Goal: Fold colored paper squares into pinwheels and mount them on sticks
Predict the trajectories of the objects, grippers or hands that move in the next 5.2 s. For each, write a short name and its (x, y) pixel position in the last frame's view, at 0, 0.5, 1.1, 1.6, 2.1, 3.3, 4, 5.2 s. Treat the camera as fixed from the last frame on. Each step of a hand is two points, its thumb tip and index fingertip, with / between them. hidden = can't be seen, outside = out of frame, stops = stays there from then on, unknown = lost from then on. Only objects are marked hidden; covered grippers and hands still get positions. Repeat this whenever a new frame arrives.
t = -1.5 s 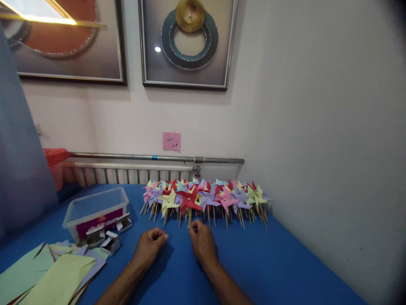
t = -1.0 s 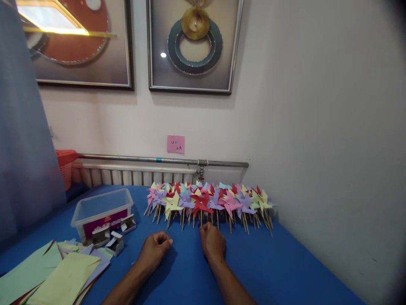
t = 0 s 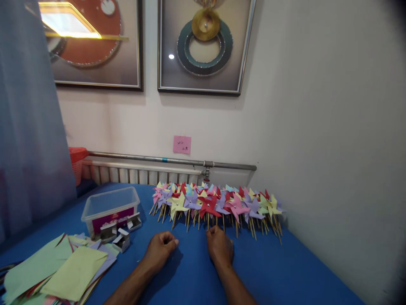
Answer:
yellow paper square for a pinwheel: (76, 272) (76, 272) (76, 272) (82, 266) (82, 264) (169, 218) (180, 237) (184, 243)
left hand: (179, 239)/(173, 246) (177, 240)/(174, 247) (171, 285)/(171, 288) (76, 284)/(73, 268) (78, 280)/(82, 278) (163, 219)/(159, 226) (178, 230)/(174, 234) (178, 229)/(175, 235)
right hand: (210, 230)/(208, 234) (209, 230)/(208, 233) (185, 237)/(189, 245) (186, 236)/(190, 244) (184, 236)/(187, 246) (185, 234)/(183, 239) (184, 232)/(181, 233) (184, 238)/(183, 236)

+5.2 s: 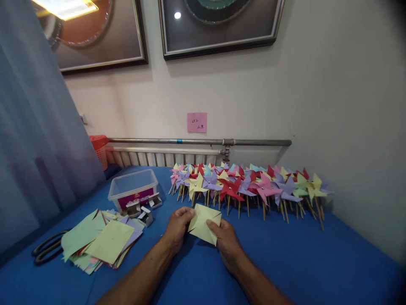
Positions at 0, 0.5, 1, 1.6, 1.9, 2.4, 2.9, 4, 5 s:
yellow paper square for a pinwheel: (205, 224) (206, 224) (205, 224) (205, 223) (204, 224) (205, 228) (204, 229) stops
left hand: (198, 210)/(195, 215) (204, 218)/(198, 220) (203, 220)/(196, 216) (203, 217)/(198, 222) (205, 221)/(197, 225) (204, 224)/(197, 227) stops

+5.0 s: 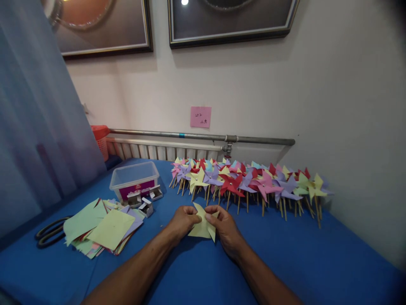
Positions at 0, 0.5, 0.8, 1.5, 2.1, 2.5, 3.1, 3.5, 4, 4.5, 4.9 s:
yellow paper square for a pinwheel: (204, 224) (204, 224) (204, 224) (205, 225) (205, 225) (205, 225) (204, 221) (198, 213) (198, 212) (201, 216) (202, 217)
left hand: (202, 218)/(196, 219) (202, 219)/(197, 219) (203, 219)/(197, 220) (205, 219)/(198, 221) (205, 219)/(198, 221) (207, 219)/(197, 221) (204, 215)/(196, 217) (198, 209)/(192, 209) (197, 207)/(191, 209) (200, 211)/(195, 215) (202, 213)/(196, 216)

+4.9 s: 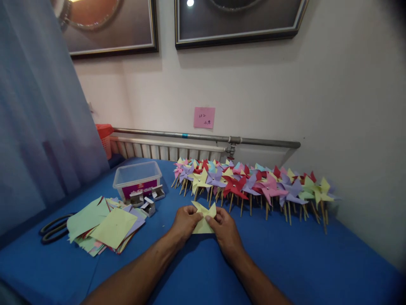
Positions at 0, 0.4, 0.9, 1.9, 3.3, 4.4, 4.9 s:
yellow paper square for a pinwheel: (204, 219) (204, 219) (204, 218) (205, 219) (200, 210) (203, 215) (205, 216)
right hand: (205, 213)/(208, 209) (208, 210)/(208, 209) (207, 213)/(207, 216) (206, 208)/(212, 205) (204, 215)/(204, 222) (206, 210)/(205, 209) (204, 213)/(202, 213)

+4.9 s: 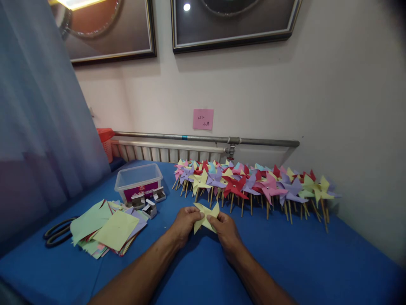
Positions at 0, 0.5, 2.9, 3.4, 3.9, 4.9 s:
left hand: (207, 215)/(201, 217) (207, 216)/(201, 218) (147, 208)/(149, 212) (152, 198)/(151, 205) (167, 203)/(167, 207) (162, 232)/(165, 232)

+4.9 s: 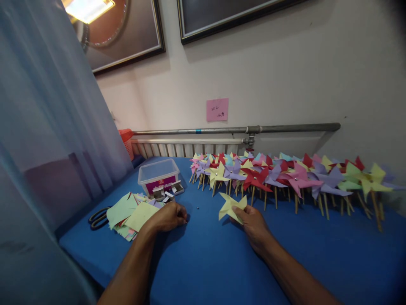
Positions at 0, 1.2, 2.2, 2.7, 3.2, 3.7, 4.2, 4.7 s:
small metal pin: (188, 220) (188, 219) (230, 204) (231, 207) hidden hidden hidden hidden
left hand: (182, 222)/(186, 223) (183, 221)/(188, 222) (231, 204)/(230, 206) (228, 206)/(230, 209) (228, 206)/(228, 210) stops

